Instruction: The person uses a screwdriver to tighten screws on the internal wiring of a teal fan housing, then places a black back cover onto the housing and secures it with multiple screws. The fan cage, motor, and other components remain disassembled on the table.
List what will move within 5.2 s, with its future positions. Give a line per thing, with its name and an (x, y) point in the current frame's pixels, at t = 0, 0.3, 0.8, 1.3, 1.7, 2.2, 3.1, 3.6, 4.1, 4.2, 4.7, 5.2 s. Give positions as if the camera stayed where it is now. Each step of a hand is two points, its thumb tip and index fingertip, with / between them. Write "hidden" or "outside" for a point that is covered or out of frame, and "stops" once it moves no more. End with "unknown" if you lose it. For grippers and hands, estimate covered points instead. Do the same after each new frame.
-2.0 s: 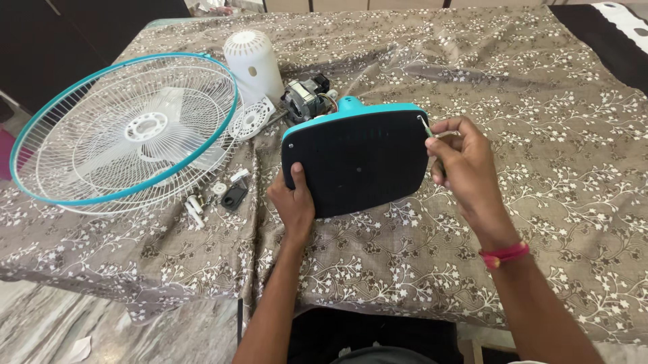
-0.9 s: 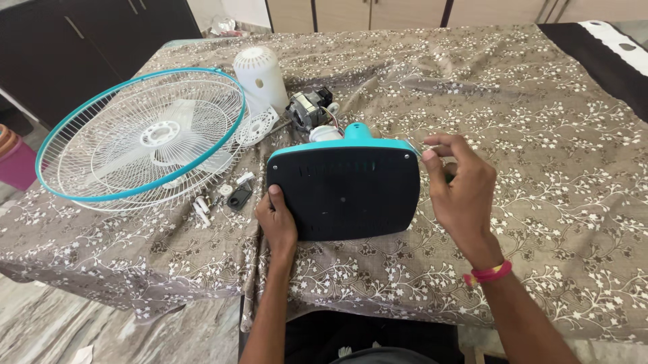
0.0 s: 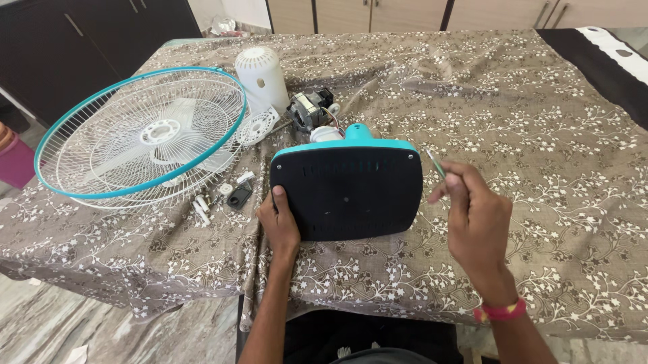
teal fan base with black cover: (346, 192) (348, 192) (349, 192) (353, 187) (356, 187) (358, 187) (357, 189) (357, 190) (343, 184) (342, 175) (329, 143) (330, 143)
green-handled screwdriver: (443, 175) (453, 189) (447, 185) (445, 191) (449, 189) (449, 189) (439, 180) (459, 171) (422, 182) (419, 178) (395, 156) (399, 157)
small silver screw: (410, 157) (414, 158) (416, 158) (420, 154) (426, 153) (427, 153) (426, 154) (420, 156) (402, 149) (399, 140) (383, 119) (381, 117)
left hand: (276, 186)/(291, 204) (282, 185)/(283, 189) (338, 196)/(307, 176) (406, 178)/(382, 128) (411, 178)/(391, 135) (413, 178)/(392, 136) (413, 179)/(393, 135) (398, 183)/(379, 133) (263, 181)/(257, 173) (256, 183)/(254, 175) (239, 195)/(235, 190) (212, 204)/(207, 200)
right hand: (452, 174)/(438, 165) (442, 188)/(454, 180) (444, 184)/(446, 171) (436, 192)/(448, 182) (442, 185)/(453, 182) (441, 186)/(452, 187) (446, 176)/(430, 202) (414, 200)/(439, 179) (382, 211)/(399, 181) (379, 202)/(400, 180) (357, 178)/(381, 152) (371, 168)/(390, 159)

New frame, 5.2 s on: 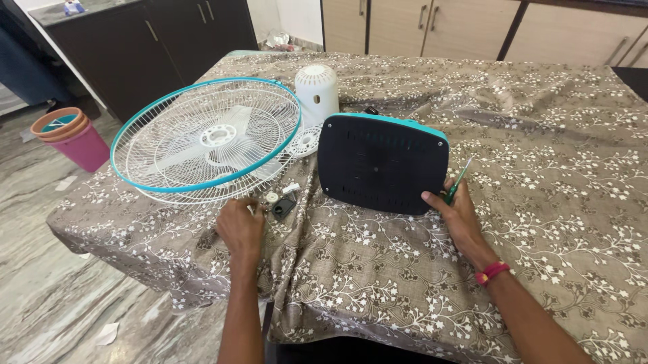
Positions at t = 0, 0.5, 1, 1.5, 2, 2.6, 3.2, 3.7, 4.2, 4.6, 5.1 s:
teal fan base with black cover: (383, 164) (383, 165) (383, 165) (382, 161) (382, 161) (382, 162) (384, 164) (391, 161) (397, 159) (402, 160) (405, 158)
green-handled screwdriver: (455, 186) (454, 186) (458, 186) (460, 182) (459, 183) (461, 182) (471, 182) (477, 177) (479, 178) (483, 201) (472, 217)
small silver screw: (439, 144) (440, 144) (443, 146) (441, 140) (442, 139) (440, 138) (439, 132) (448, 127) (458, 131) (464, 129) (469, 127)
small silver screw: hidden hidden (399, 215) hidden hidden hidden (432, 207) (441, 201) (442, 199) (446, 198) (449, 196)
left hand: (261, 209)/(257, 204) (258, 211)/(258, 210) (398, 217)/(392, 217) (418, 214)/(415, 212) (424, 209)/(417, 210) (425, 208)/(419, 207) (423, 201)/(408, 207) (405, 199)/(387, 171) (378, 180)/(342, 165) (383, 179)/(342, 160) (389, 181)/(354, 172)
right hand: (424, 193)/(443, 187) (425, 196)/(443, 189) (434, 194)/(448, 187) (433, 189)/(447, 186) (433, 187)/(447, 183) (435, 186)/(451, 185) (441, 182)/(460, 182) (448, 177)/(467, 178) (449, 175)/(467, 178) (481, 201)/(478, 198) (470, 217)/(468, 218)

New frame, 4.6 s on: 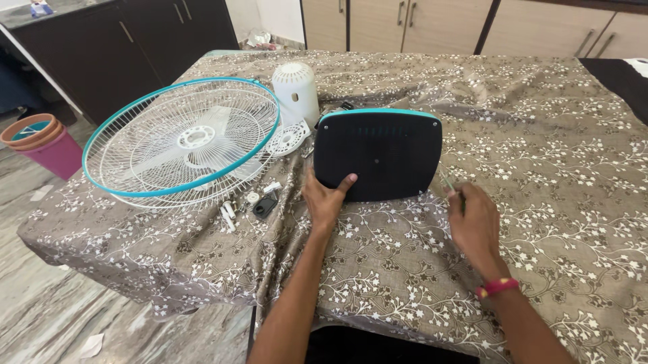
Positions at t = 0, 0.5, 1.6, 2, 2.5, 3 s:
green-handled screwdriver: (456, 193) (446, 209) (440, 205) stops
left hand: (359, 176)/(318, 159) (364, 177)/(331, 170) (366, 178)/(332, 171) (366, 179)/(332, 172) (366, 179)/(332, 172) (370, 173)/(332, 165)
right hand: (453, 194)/(451, 191) (443, 209)/(441, 210) (440, 204)/(445, 206) (436, 206)/(442, 208) (441, 209)/(442, 203) (429, 214)/(443, 205)

